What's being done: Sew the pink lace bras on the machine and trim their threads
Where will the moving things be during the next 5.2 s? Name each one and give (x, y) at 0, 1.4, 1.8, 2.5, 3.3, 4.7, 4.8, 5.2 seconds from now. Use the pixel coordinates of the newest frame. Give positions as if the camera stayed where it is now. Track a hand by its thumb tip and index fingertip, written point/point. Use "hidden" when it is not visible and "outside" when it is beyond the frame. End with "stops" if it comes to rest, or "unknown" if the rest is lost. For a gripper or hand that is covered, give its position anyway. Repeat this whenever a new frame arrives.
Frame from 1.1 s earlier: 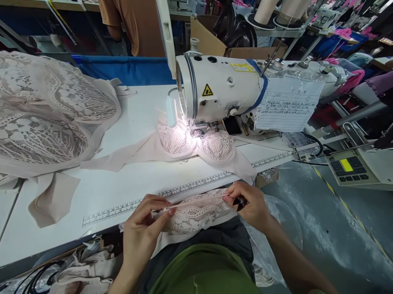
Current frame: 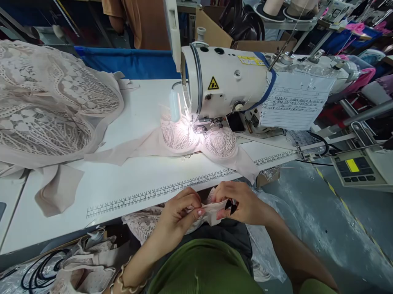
pink lace bra: (210, 212) (214, 212) (214, 212) (213, 213) (214, 213) (202, 228) (201, 233) (194, 238)
black thread snips: (231, 206) (231, 200) (227, 193) (221, 195) (225, 193) (223, 236) (229, 233) (225, 201)
left hand: (205, 206)/(200, 220) (214, 206)/(216, 202) (215, 199)/(217, 205) (215, 199)/(215, 210) (209, 200)/(205, 198) (198, 224)/(197, 230) (192, 228)/(186, 240) (191, 214)/(181, 223)
right hand: (212, 215)/(217, 205) (214, 203)/(220, 197) (224, 190)/(224, 198) (212, 196)/(214, 194) (213, 194)/(220, 198) (217, 215)/(211, 224) (220, 218)/(214, 226) (208, 211)/(225, 215)

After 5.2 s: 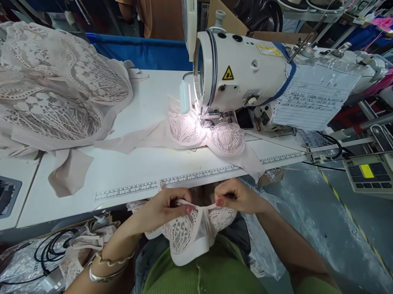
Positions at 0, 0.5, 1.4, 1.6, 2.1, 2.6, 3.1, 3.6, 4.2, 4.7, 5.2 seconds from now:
pink lace bra: (198, 229) (198, 226) (201, 229) (200, 231) (199, 231) (195, 231) (189, 231) (193, 229) (195, 230) stops
black thread snips: (230, 196) (233, 191) (231, 186) (231, 185) (230, 181) (227, 184) (219, 200) (221, 196) stops
left hand: (196, 206)/(185, 214) (190, 192)/(176, 205) (186, 190)/(170, 205) (187, 190)/(170, 204) (186, 189)/(169, 202) (189, 189)/(172, 202) (191, 188)/(176, 199) (189, 187)/(175, 199) (188, 187)/(173, 199) (189, 188)/(174, 200) (191, 189)/(176, 201)
right hand: (213, 204)/(228, 209) (221, 202)/(236, 202) (219, 191)/(228, 197) (220, 191)/(228, 196) (217, 187)/(226, 193) (221, 192)/(224, 195) (205, 212)/(208, 212) (208, 212)/(211, 213) (209, 212)/(211, 213) (210, 213)/(214, 215) (210, 214)/(215, 215)

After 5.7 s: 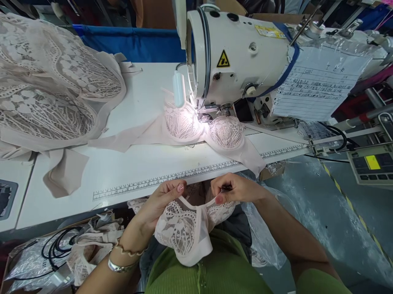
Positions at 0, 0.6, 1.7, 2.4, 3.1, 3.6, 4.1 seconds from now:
pink lace bra: (192, 228) (202, 225) (174, 242) (176, 203) (184, 188) stops
black thread snips: (226, 189) (234, 178) (232, 196) (222, 168) (230, 122) (215, 132) (213, 135)
left hand: (188, 187)/(174, 198) (182, 195)/(167, 203) (140, 230)/(126, 239) (189, 214)/(200, 207) (194, 140)/(204, 138) (189, 133)/(199, 130) (182, 124)/(196, 127)
right hand: (213, 205)/(222, 203) (220, 183)/(234, 190) (214, 209)/(227, 202) (214, 157)/(213, 162) (220, 123)/(218, 121) (220, 127)/(203, 127) (220, 130)/(202, 127)

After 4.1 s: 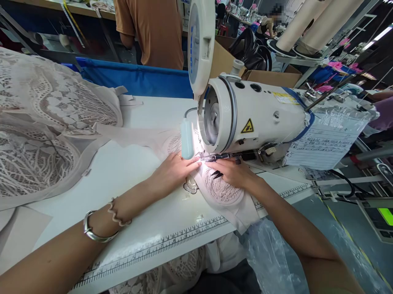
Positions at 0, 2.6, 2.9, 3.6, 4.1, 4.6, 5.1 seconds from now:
pink lace bra: (204, 170) (192, 178) (190, 179) (190, 169) (187, 166) (189, 165) (187, 160)
black thread snips: (217, 174) (213, 180) (213, 181) (215, 179) (217, 181) stops
left hand: (183, 166)/(199, 166) (197, 170)/(199, 173) (194, 180)/(204, 180) (201, 177)/(202, 170) (202, 190)/(210, 183) (197, 176)/(199, 176) (200, 178)/(200, 182)
right hand: (224, 169)/(204, 164) (216, 169)/(204, 172) (216, 169)/(205, 173) (218, 169)/(204, 171) (216, 171)/(210, 179) (212, 172)/(206, 177) (213, 172)/(207, 176)

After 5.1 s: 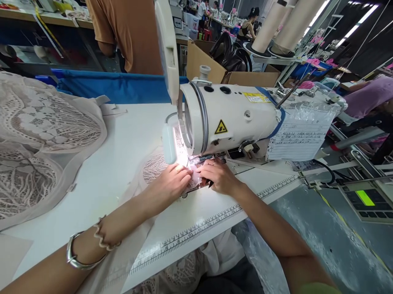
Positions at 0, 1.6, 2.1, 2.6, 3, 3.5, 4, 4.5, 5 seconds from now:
pink lace bra: (172, 165) (148, 144) stops
pink lace bra: (38, 147) (38, 147) outside hidden (153, 262) (163, 255) (159, 240) (170, 248) (206, 217)
black thread snips: (208, 183) (205, 182) (213, 206) (214, 269) (197, 232) (194, 227) (187, 212) (194, 227) (214, 183)
left hand: (189, 181)/(190, 185) (169, 160)/(171, 153) outside/(17, 189) unknown
right hand: (203, 173)/(197, 179) (213, 175)/(202, 180) (220, 202)/(199, 201) (179, 290)/outside (181, 230)/(187, 242) (174, 238)/(197, 234) (175, 215)/(182, 224) (195, 228)/(193, 228) (220, 181)/(220, 188)

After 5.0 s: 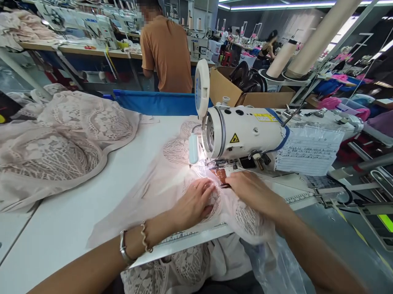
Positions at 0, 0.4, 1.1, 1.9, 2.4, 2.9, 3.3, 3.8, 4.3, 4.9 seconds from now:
pink lace bra: (218, 208) (216, 204) (218, 210) (219, 212) (218, 211) (218, 209) (220, 210) (212, 199) (211, 203) (211, 196)
black thread snips: (225, 186) (215, 172) (214, 177) (209, 184) (209, 183) (208, 182) (215, 183) (209, 179) (222, 205) (218, 187)
left hand: (212, 204)/(217, 190) (203, 179)/(206, 181) (210, 189)/(208, 178) (209, 189)/(209, 174) (209, 188)/(209, 173) (208, 185)/(207, 171) (201, 197)/(212, 186) (196, 180)/(206, 182) (206, 194)/(206, 188) (205, 187)/(207, 188)
right hand: (231, 185)/(230, 191) (211, 173)/(213, 177) (213, 176)/(213, 177) (215, 179)/(207, 171) (215, 180)/(206, 170) (215, 178)/(207, 173) (217, 180)/(209, 174) (213, 173)/(209, 178) (219, 196)/(222, 203) (225, 187)/(209, 172)

